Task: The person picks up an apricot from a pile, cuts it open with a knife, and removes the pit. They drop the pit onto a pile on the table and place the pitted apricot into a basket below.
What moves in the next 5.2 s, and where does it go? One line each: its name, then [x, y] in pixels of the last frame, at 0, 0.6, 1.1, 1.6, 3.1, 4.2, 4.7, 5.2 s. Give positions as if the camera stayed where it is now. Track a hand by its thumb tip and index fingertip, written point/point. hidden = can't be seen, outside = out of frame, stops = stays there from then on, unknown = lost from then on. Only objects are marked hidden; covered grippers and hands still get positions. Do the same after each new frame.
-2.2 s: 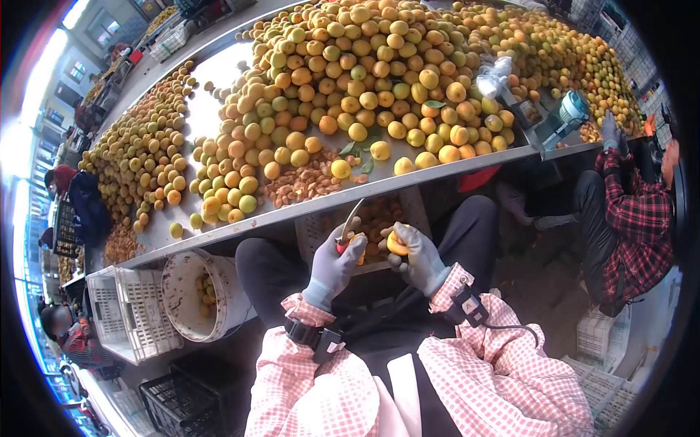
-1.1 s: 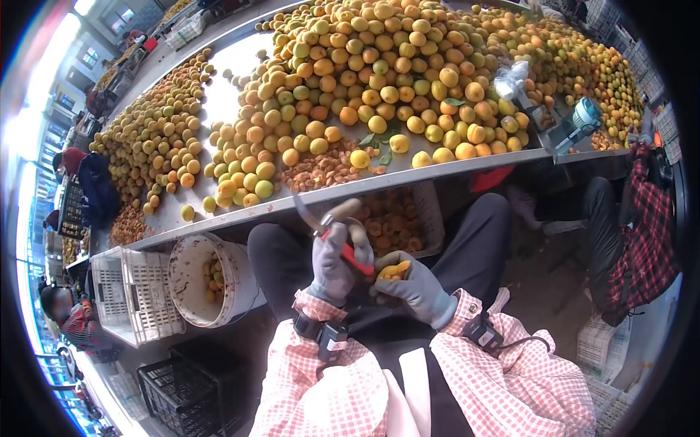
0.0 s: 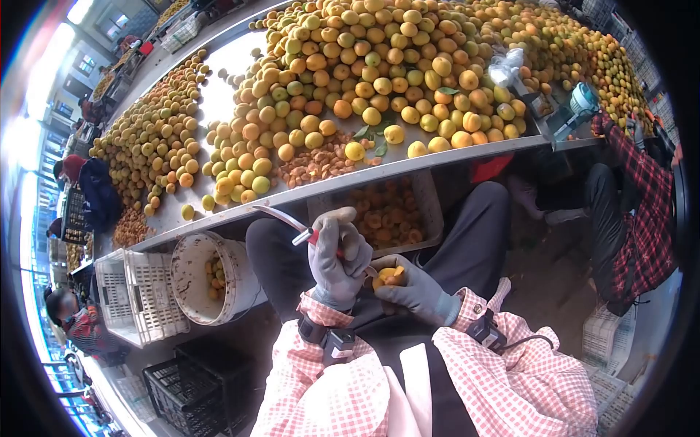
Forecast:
red-handled curved knife: [307, 234] [313, 242] [325, 233] [319, 220] [332, 240] [303, 247] [331, 273] [357, 277]
cut orange apricot: [389, 279] [389, 280] [389, 279] [387, 272] [394, 281] [390, 274] [389, 296] hidden
left hand: [324, 221]/[347, 211] [337, 229]/[358, 220] [358, 224]/[379, 222] [347, 209]/[365, 208] [368, 231]/[384, 229] [327, 238]/[357, 234] [365, 277]/[388, 262] [393, 287]/[405, 285]
right hand: [377, 291]/[373, 270] [374, 295]/[376, 265] [376, 298]/[376, 267] [377, 288]/[375, 261] [379, 299]/[378, 268] [384, 280]/[378, 260] [378, 315]/[368, 284] [381, 324]/[366, 296]

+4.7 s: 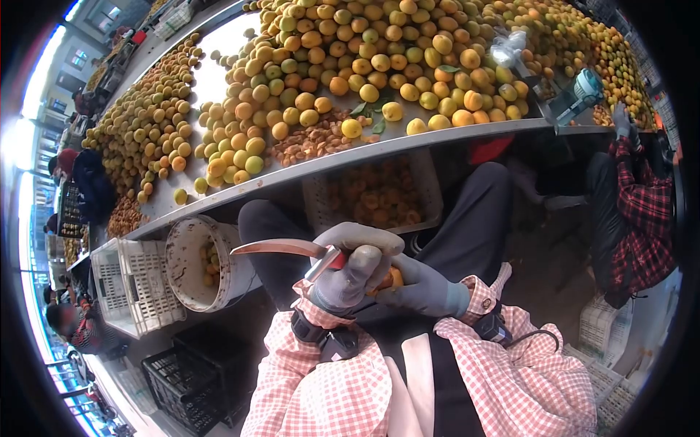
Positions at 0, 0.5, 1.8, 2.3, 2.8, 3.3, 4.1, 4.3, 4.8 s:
red-handled curved knife: [326, 255] [354, 258] [297, 199] [281, 206] [286, 204] [305, 202] [368, 234] [363, 225] [380, 268]
cut orange apricot: [388, 280] hidden [386, 258] [383, 205] hidden hidden hidden hidden hidden
whole yellow-orange apricot: [323, 105] [323, 105] [323, 105] [323, 105] [323, 105] [323, 105] [398, 228] [412, 235] [404, 268]
left hand: [363, 258]/[388, 242] [394, 270]/[406, 267] [315, 190]/[341, 191] [295, 200]/[315, 197] [302, 200]/[317, 201] [323, 198]/[333, 201] [382, 245]/[385, 231] [381, 246]/[384, 235] [386, 287]/[381, 263]
right hand: [377, 300]/[366, 267] [380, 309]/[364, 279] [380, 268]/[372, 246] [394, 219]/[383, 204] [344, 142]/[335, 144] [321, 116]/[315, 92] [379, 230]/[378, 208] [396, 254]/[392, 215] [390, 288]/[382, 243]

